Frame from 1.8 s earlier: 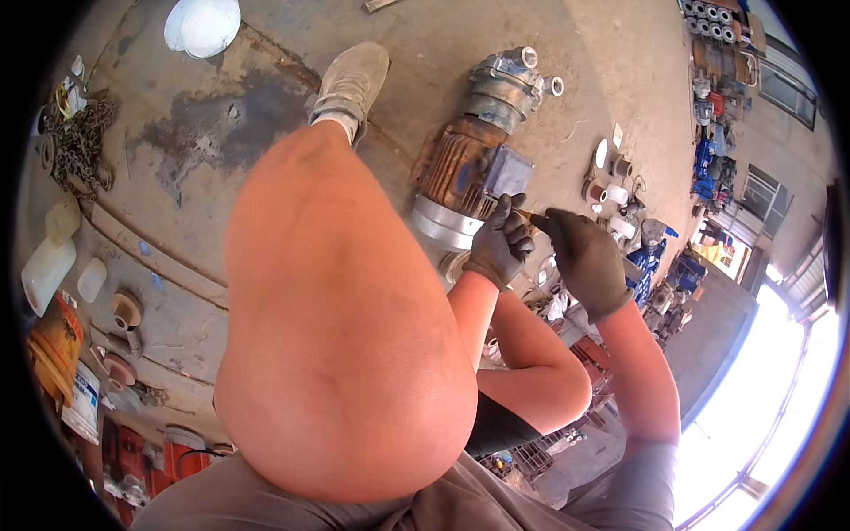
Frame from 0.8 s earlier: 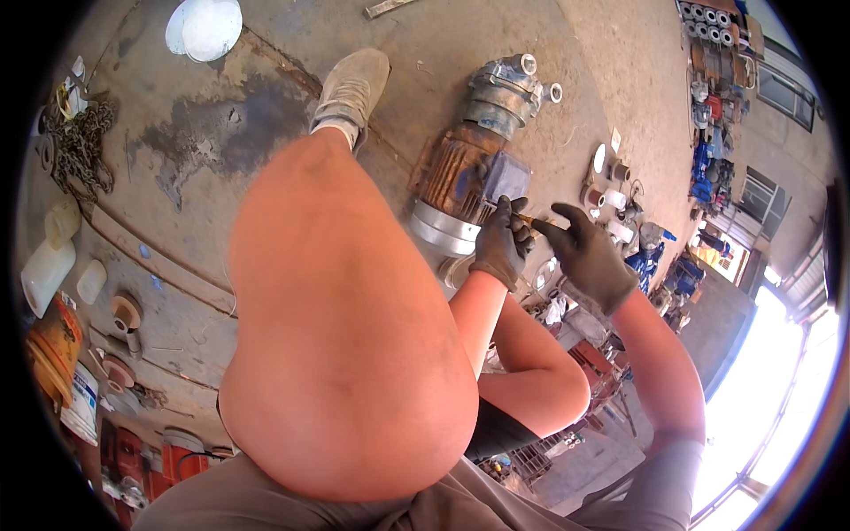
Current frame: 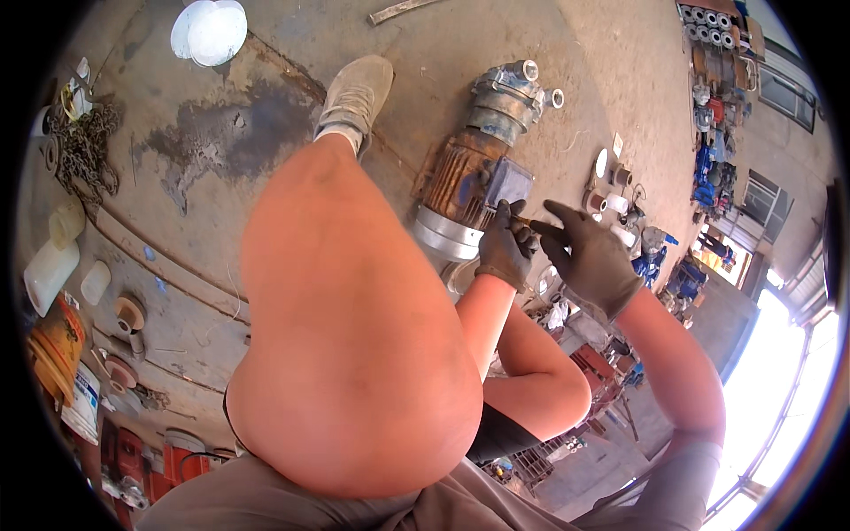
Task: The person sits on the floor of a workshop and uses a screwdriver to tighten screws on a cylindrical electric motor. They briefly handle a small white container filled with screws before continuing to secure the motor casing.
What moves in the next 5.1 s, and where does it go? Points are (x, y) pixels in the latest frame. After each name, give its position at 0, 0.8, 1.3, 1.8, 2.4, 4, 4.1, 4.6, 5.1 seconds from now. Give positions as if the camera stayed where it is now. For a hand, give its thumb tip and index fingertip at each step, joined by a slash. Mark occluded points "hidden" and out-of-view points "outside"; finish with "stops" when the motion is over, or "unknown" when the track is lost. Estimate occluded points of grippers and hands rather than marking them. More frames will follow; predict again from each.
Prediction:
yellow and black screwdriver: (529, 223) (529, 234) (526, 229) (516, 233) (545, 235) (537, 246) (512, 234) (536, 251) (528, 236)
left hand: (501, 202)/(519, 204) (499, 207)/(515, 209) (499, 206)/(511, 213) (497, 207)/(512, 214) (504, 229)/(521, 234) (466, 246)/(488, 256) (444, 222)/(466, 229) (509, 217)/(532, 225) (499, 209)/(521, 211)
right hand: (555, 231)/(553, 215) (544, 252)/(533, 233) (542, 239)/(541, 238) (538, 247)/(537, 235) (579, 230)/(556, 240) (564, 247)/(538, 254) (539, 245)/(523, 241) (555, 281)/(560, 256) (550, 261)/(550, 240)

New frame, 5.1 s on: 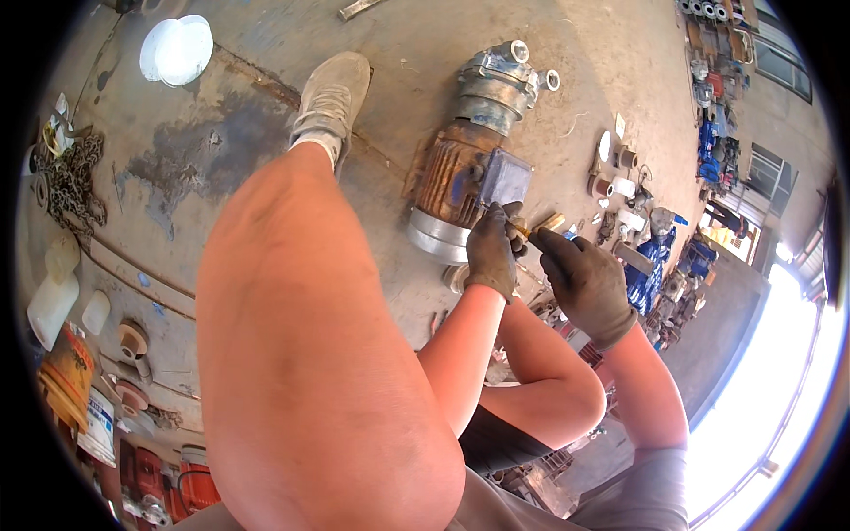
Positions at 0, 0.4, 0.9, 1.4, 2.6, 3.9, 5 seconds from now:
yellow and black screwdriver: (526, 232) (522, 229) (523, 230) (512, 236) (516, 227) (518, 237) (613, 280)
left hand: (493, 204)/(518, 205) (494, 203)/(516, 208) (494, 206)/(513, 215) (487, 209)/(508, 218) (480, 203)/(499, 203) (529, 254)/(517, 245) (556, 200)/(559, 205)
right hand: (550, 261)/(549, 237) (544, 258)/(546, 229) (553, 258)/(552, 244) (530, 268)/(542, 247) (539, 253)/(545, 231) (539, 248)/(536, 242) (620, 307)/(615, 291)

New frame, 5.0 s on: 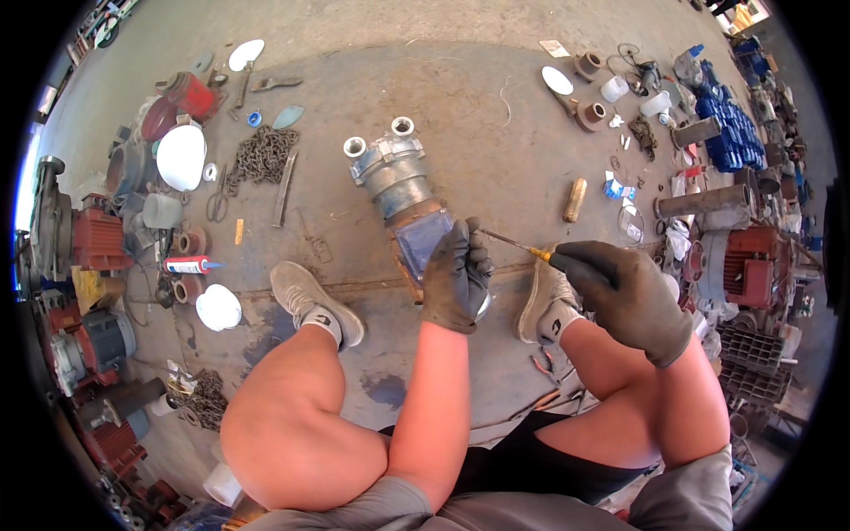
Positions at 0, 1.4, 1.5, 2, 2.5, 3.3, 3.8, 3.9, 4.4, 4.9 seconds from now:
yellow and black screwdriver: (542, 254) (521, 277) (522, 279) (515, 271) (506, 264) (503, 251) (496, 249) (496, 248) (500, 243) (492, 249)
left hand: (456, 227)/(469, 224) (472, 253)/(489, 249) (475, 256)/(491, 251) (481, 258)/(489, 245) (478, 257)/(489, 245) (499, 258)/(517, 248) (490, 239)/(510, 230) stops
right hand: (576, 273)/(568, 256) (538, 291)/(538, 278) (540, 292)/(538, 279) (528, 288)/(528, 270) (516, 274)/(512, 258) (503, 245)/(516, 234) (506, 245)/(529, 237) (496, 255)/(510, 238) (500, 235)/(507, 231) (489, 262)/(482, 238)

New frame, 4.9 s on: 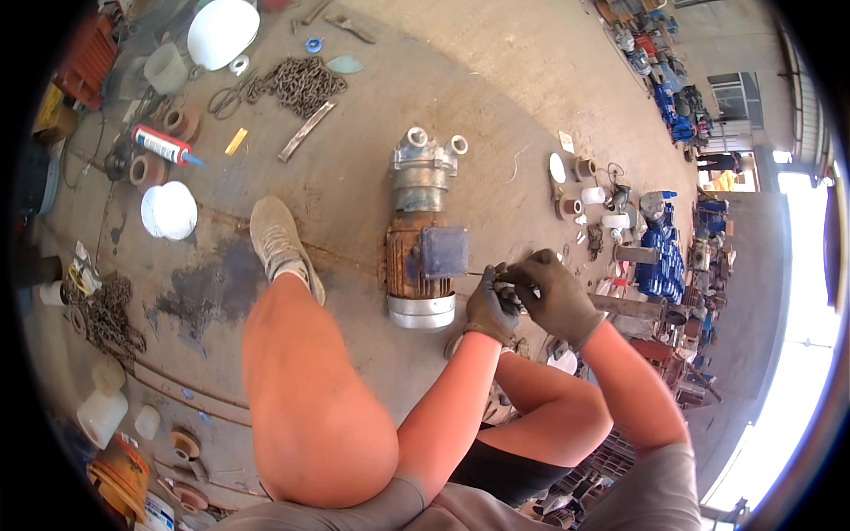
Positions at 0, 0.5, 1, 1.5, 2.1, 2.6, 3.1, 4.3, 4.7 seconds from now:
right hand: (518, 285)/(515, 266) (505, 285)/(514, 283) (514, 288)/(517, 283) (522, 271)/(525, 275) (515, 292)/(517, 275) (519, 272)/(521, 274) (514, 276)/(520, 270) (513, 283)/(509, 279) (516, 291)/(506, 281)

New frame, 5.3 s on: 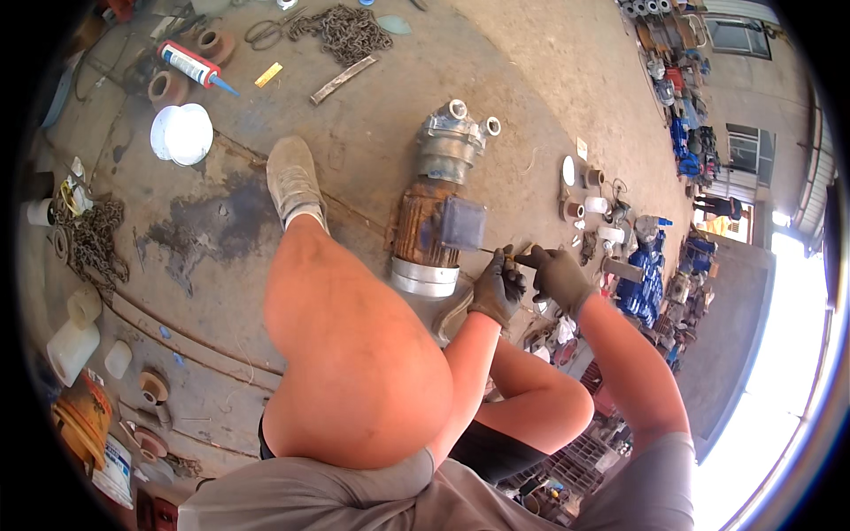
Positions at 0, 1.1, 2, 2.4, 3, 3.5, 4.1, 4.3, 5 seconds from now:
yellow and black screwdriver: (513, 258) (497, 264) (495, 265) (494, 259) (516, 277) (506, 259) (506, 275) (501, 256) (557, 238)
left hand: (498, 251)/(509, 248) (481, 252)/(491, 254) (479, 252)/(486, 258) (475, 243)/(485, 251) (488, 288)/(495, 291) (488, 265)/(498, 275) (501, 274)/(505, 271) (495, 274)/(494, 269) (491, 237)/(490, 238)
right hand: (529, 262)/(522, 261) (508, 282)/(509, 267) (496, 282)/(502, 277) (510, 270)/(514, 266) (513, 288)/(514, 272) (515, 258)/(522, 259) (509, 277)/(514, 271) (506, 263)/(512, 258) (576, 254)/(569, 248)

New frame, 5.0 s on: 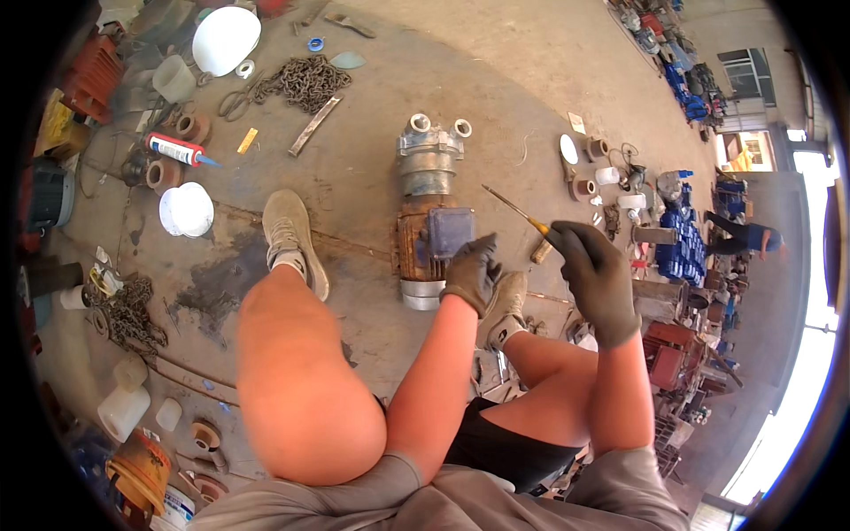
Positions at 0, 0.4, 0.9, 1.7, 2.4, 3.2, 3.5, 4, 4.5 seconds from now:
yellow and black screwdriver: (538, 226) (526, 248) (526, 247) (521, 244) (504, 241) (475, 233) (494, 215) (615, 206) (596, 225)
left hand: (489, 239)/(489, 240) (438, 202)/(456, 198) (436, 208)/(446, 195) (438, 209)/(450, 193) (439, 214)/(454, 203) (458, 213)/(465, 206) (465, 199)/(472, 199) (334, 162)/(321, 151) (309, 157)/(307, 156)
right hand: (560, 238)/(555, 234) (556, 259)/(551, 251) (553, 256)/(545, 252) (553, 253)/(542, 246) (525, 256)/(532, 236) (490, 247)/(494, 230) (518, 234)/(517, 213) (624, 221)/(616, 214) (615, 240)/(607, 236)

